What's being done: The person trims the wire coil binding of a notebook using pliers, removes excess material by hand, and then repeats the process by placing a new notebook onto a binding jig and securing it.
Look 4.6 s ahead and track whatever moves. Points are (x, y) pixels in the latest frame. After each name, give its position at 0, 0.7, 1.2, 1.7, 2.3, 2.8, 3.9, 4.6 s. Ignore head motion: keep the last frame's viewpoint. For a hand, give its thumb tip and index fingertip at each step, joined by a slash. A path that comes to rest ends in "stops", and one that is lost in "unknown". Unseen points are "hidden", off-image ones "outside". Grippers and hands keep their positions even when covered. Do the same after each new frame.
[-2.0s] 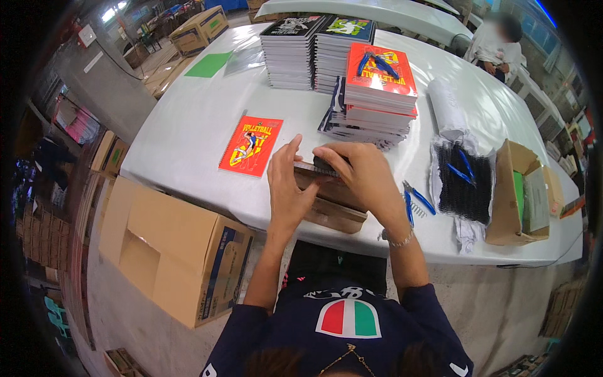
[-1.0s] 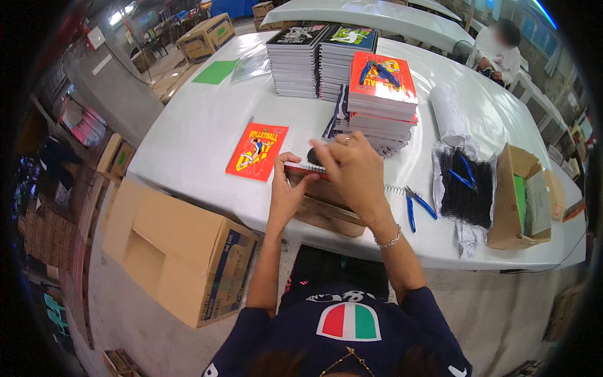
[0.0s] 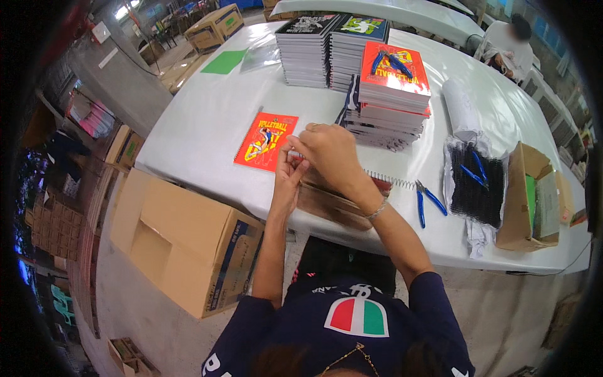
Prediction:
red volleyball notebook: (301, 158) (305, 160) (332, 168) (352, 167) (352, 168) (354, 170) (271, 146) (271, 138)
blue-handled pliers: (425, 199) (425, 199) (425, 199) (421, 194) (339, 195) (318, 201) (419, 205) (423, 207)
black rounded pad: hidden hidden (328, 128) (405, 162) stops
wooden binding jig: (334, 203) (334, 203) (334, 203) (352, 197) stops
black wire coil: (374, 175) (377, 175) (346, 165) (357, 162) (360, 164) (362, 166) (290, 156) (290, 148)
left hand: (310, 163)/(298, 142) (311, 161)/(299, 141) (312, 162)/(303, 146) (318, 176)/(306, 161) (319, 175)/(317, 167) (316, 182)/(319, 169) (276, 130)/(281, 110) (259, 171)/(265, 143)
right hand: (294, 143)/(312, 152) (291, 139)/(307, 145) (329, 116)/(340, 126) (415, 196)/(430, 183) (338, 222)/(354, 185) (314, 223)/(326, 194) (421, 213)/(426, 199) (449, 110)/(445, 101)

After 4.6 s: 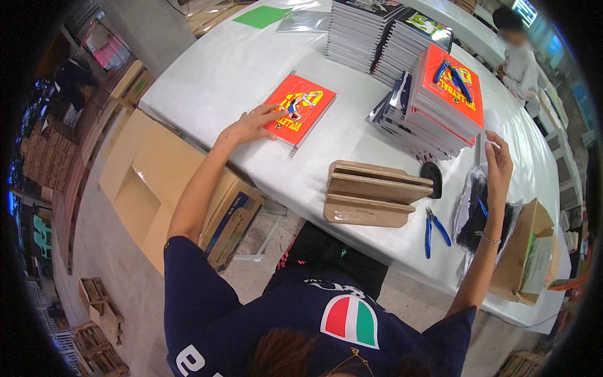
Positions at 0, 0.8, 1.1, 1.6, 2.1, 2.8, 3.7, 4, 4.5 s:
red volleyball notebook: (453, 85) (453, 85) (453, 85) (454, 86) (456, 87) (496, 77) (451, 183) (452, 191) (395, 172)
left hand: (274, 140)/(287, 112) (269, 132)/(276, 106) (274, 123)/(276, 108) (311, 92)/(304, 79) (311, 92)/(304, 79) (305, 87)/(293, 61) (307, 169)/(308, 150) (297, 171)/(297, 153) (340, 179)/(325, 143)
right hand: (489, 145)/(488, 134) (483, 103)/(478, 102) (481, 103)/(476, 103) (482, 105)/(478, 104) (477, 103)/(477, 104) (509, 83)/(512, 70) (492, 185)/(490, 174) (490, 195)/(490, 184) (424, 184)/(419, 162)

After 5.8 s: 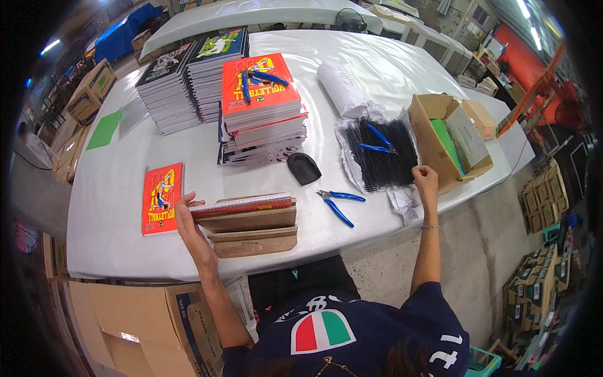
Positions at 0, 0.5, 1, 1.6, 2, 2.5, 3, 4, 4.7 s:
red volleyball notebook: (241, 205) (246, 207) (240, 207) (243, 213) (235, 211) (237, 207) (232, 203) (237, 192) (234, 196)
black rounded pad: (303, 169) (303, 169) (303, 169) (303, 169) (303, 169) (304, 166) (303, 172) (311, 192) (294, 196)
black wire coil: hidden (394, 148) (313, 187) (307, 207) (307, 204) (344, 213) (328, 207) (296, 195) (304, 200)
left hand: (179, 206)/(193, 194) (274, 210)/(240, 187) (296, 200)/(279, 195) (294, 211)/(288, 203) (296, 211)/(292, 200) (304, 205)/(296, 194) (310, 200)/(300, 188) (296, 196)/(275, 191) (286, 195)/(266, 180)
right hand: (413, 168)/(414, 170) (407, 142)/(405, 132) (306, 192)/(302, 184) (311, 207)/(304, 202) (308, 203)/(308, 195) (303, 181)/(295, 163) (326, 173)/(293, 155) (339, 205)/(295, 184) (323, 203)/(281, 182)

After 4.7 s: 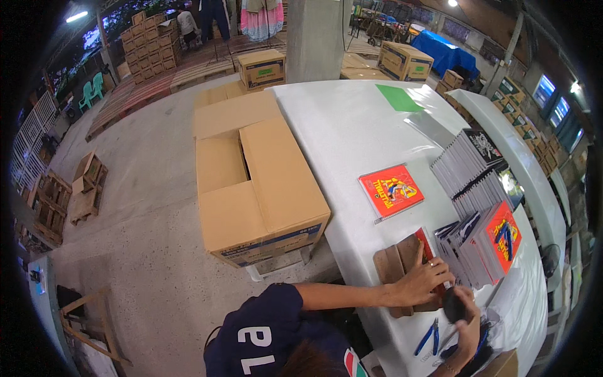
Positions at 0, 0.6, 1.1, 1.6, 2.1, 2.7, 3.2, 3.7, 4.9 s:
black rounded pad: (455, 305) (454, 299) (450, 291) (447, 287) (447, 285) (444, 281) (452, 268) (442, 270) (443, 240)
black wire coil: (448, 313) (448, 319) (442, 314) (442, 312) (442, 307) (443, 301) (444, 298) (438, 286) (435, 279)
left hand: (439, 298)/(449, 279) (437, 300)/(451, 274) (434, 300)/(451, 272) (433, 298)/(452, 268) (430, 277)/(441, 251) (430, 269)/(438, 237) (427, 261)/(433, 230) (425, 251)/(431, 221) (420, 239)/(427, 217)
right hand: (465, 325)/(455, 291) (462, 315)/(453, 284) (440, 295)/(452, 277) (448, 292)/(450, 276) (445, 281)/(443, 272) (437, 279)/(441, 271) (453, 267)/(441, 259) (435, 266)/(437, 264) (443, 244)/(433, 235)

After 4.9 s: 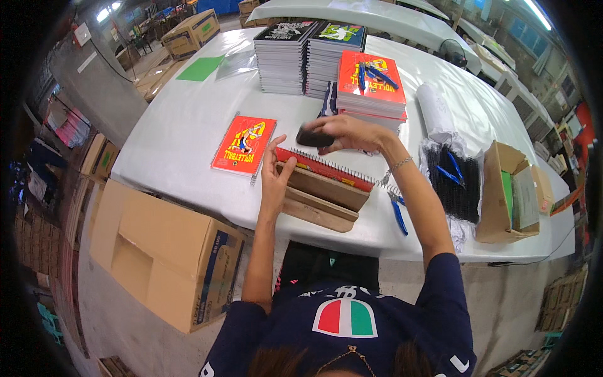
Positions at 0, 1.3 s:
red volleyball notebook: (325, 170) (344, 175)
black rounded pad: (315, 138) (356, 154)
left hand: (295, 158)/(283, 136) (310, 173)/(306, 167)
right hand: (316, 142)/(307, 141) (399, 219)/(414, 204)

